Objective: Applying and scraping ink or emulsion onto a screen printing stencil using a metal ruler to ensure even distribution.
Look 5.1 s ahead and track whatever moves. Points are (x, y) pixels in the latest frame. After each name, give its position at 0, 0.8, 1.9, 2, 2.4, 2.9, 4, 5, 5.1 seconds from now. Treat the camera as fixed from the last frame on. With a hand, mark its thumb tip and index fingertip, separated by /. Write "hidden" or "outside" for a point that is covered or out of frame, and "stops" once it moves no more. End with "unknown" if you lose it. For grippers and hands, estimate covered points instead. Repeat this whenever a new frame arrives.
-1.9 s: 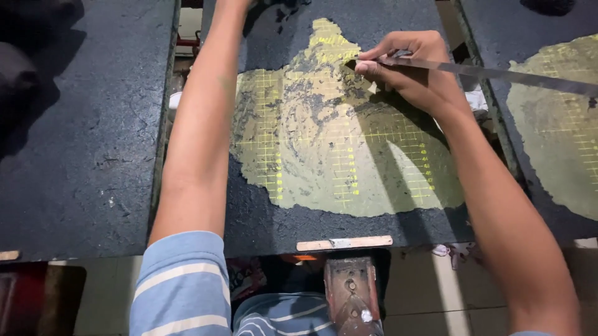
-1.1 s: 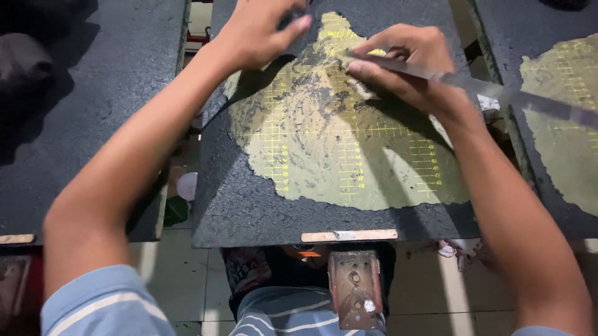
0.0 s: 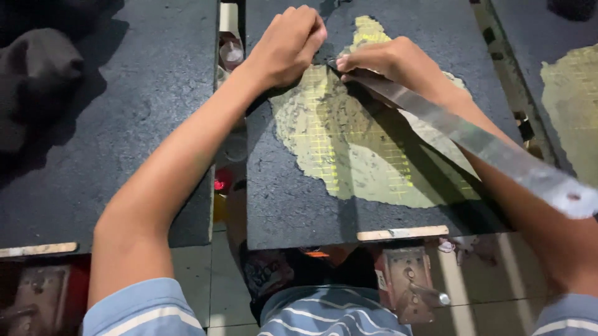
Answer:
long steel ruler: (458, 133) (420, 141) (441, 125) (457, 74) (404, 159) (399, 162) (395, 153) (459, 105) (393, 154)
left hand: (326, 39)/(319, 44) (313, 7)/(304, 26) (318, 74)/(343, 42) (323, 73)/(331, 57) (320, 61)/(320, 58) (321, 62)/(320, 58) (319, 61)/(315, 61) (325, 59)/(335, 35) (323, 60)/(331, 44)
right hand: (350, 78)/(341, 68) (330, 58)/(331, 58) (346, 62)/(337, 59) (345, 67)/(340, 65) (338, 62)/(344, 70) (339, 63)/(347, 75) (343, 65)/(344, 72) (333, 56)/(342, 62) (335, 63)/(340, 69)

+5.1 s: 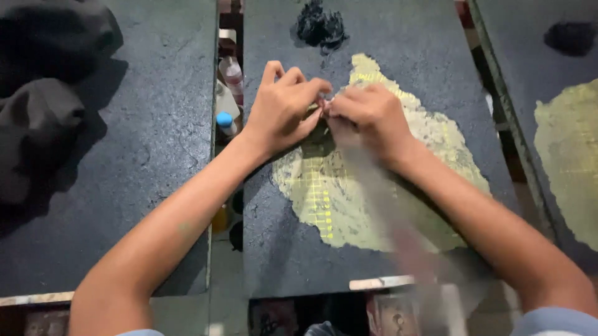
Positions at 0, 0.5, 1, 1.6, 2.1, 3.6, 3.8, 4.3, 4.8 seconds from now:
long steel ruler: (385, 203) (404, 200) (496, 144) (416, 199) (436, 158) (410, 192) (427, 78) (460, 133) (422, 181)
left hand: (318, 105)/(325, 93) (321, 104)/(314, 108) (304, 97)/(322, 71) (319, 94)/(315, 95) (317, 90)/(309, 95) stops
right hand: (329, 112)/(334, 118) (341, 104)/(343, 113) (345, 91)/(354, 100) (342, 100)/(347, 107) (342, 95)/(349, 107) (344, 87)/(350, 102) (357, 75)/(365, 82) (338, 89)/(353, 103) (349, 88)/(356, 105)

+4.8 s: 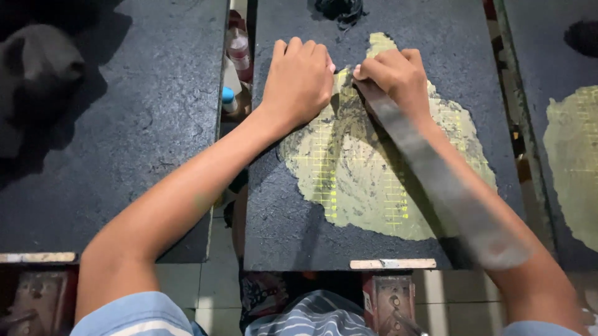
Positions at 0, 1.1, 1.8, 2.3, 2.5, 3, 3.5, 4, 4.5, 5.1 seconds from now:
long steel ruler: (430, 168) (444, 158) (455, 148) (470, 105) (437, 65) (463, 116) (452, 140) (469, 143) (409, 151) (474, 34)
right hand: (365, 67)/(370, 85) (367, 63)/(377, 80) (362, 65)/(373, 82) (375, 62)/(379, 72) (385, 45)/(391, 53) (366, 67)/(374, 82) (367, 60)/(379, 78) (363, 62)/(379, 78) (371, 44)/(375, 61) (379, 47)/(378, 52)

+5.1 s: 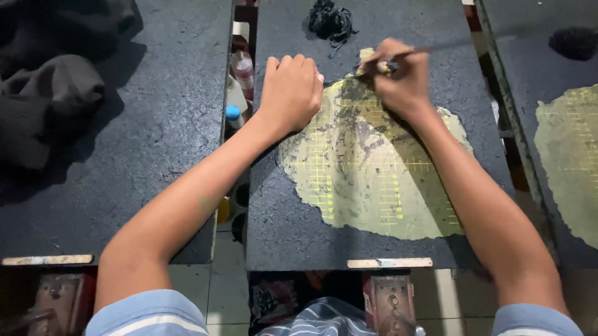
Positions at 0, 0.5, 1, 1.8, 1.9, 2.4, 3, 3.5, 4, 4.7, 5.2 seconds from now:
long steel ruler: (453, 44) (399, 73) (434, 32) (455, 129) (451, 137) (441, 135) (446, 134) (436, 141) (435, 152) (441, 148) (433, 165)
left hand: (318, 75)/(307, 83) (336, 78)/(314, 82) (337, 88)/(325, 92) (325, 82)/(322, 85) (325, 81)/(323, 85) (325, 80)/(324, 84) (327, 76)/(319, 89) (327, 74)/(320, 87) (325, 74)/(320, 87) (324, 74)/(318, 88) (324, 74)/(319, 81)
right hand: (367, 60)/(367, 64) (358, 66)/(367, 77) (347, 73)/(359, 77) (352, 110)/(343, 103) (350, 110)/(341, 102) (346, 100)/(339, 90) (356, 100)/(349, 83) (347, 108)/(335, 91) (341, 109)/(331, 91) (350, 102)/(342, 87) (351, 96)/(343, 93)

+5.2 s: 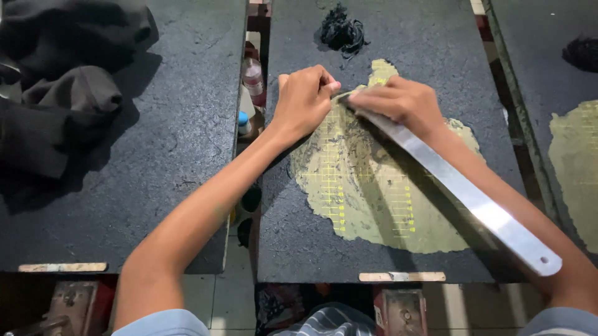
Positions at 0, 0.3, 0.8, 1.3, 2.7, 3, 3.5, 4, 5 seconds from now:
long steel ruler: (447, 177) (455, 173) (457, 165) (461, 155) (456, 157) (450, 166) (465, 158) (484, 162) (457, 140)
left hand: (338, 84)/(333, 91) (337, 83)/(332, 92) (335, 84)/(331, 95) (336, 82)/(328, 94) (333, 83)/(328, 93) (332, 81)/(327, 93) (342, 69)/(332, 86) (342, 98)/(334, 88) (341, 86)/(337, 91)
right hand: (365, 106)/(356, 103) (362, 108)/(353, 106) (363, 109)/(350, 97) (364, 113)/(354, 97) (362, 108)/(353, 93) (356, 112)/(344, 99) (370, 104)/(362, 90) (379, 106)/(371, 97) (361, 114)/(355, 104)

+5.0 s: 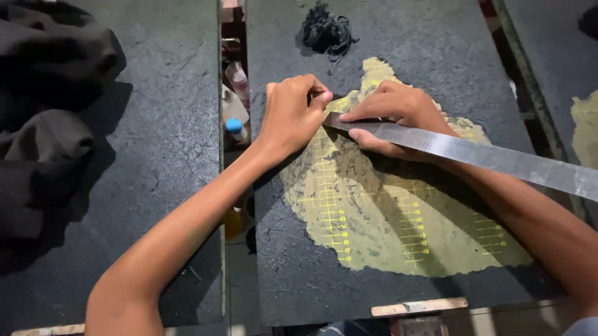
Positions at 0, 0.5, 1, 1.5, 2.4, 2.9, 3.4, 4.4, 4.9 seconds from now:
long steel ruler: (467, 152) (466, 138) (469, 159) (473, 134) (469, 156) (477, 141) (479, 133) (487, 122) (469, 145)
left hand: (329, 94)/(326, 101) (326, 95)/(327, 99) (326, 93)/(327, 98) (328, 96)/(324, 100) (325, 92)/(325, 97) (323, 89)/(324, 96) (321, 89)/(322, 95) (320, 87)/(321, 93) (321, 85)/(312, 90)
right hand: (354, 129)/(345, 118) (346, 122)/(339, 117) (345, 121)/(336, 119) (360, 110)/(350, 107) (344, 125)/(334, 120) (363, 110)/(356, 107) (357, 112)/(354, 108) (374, 101)/(369, 100) (347, 116)/(340, 114)

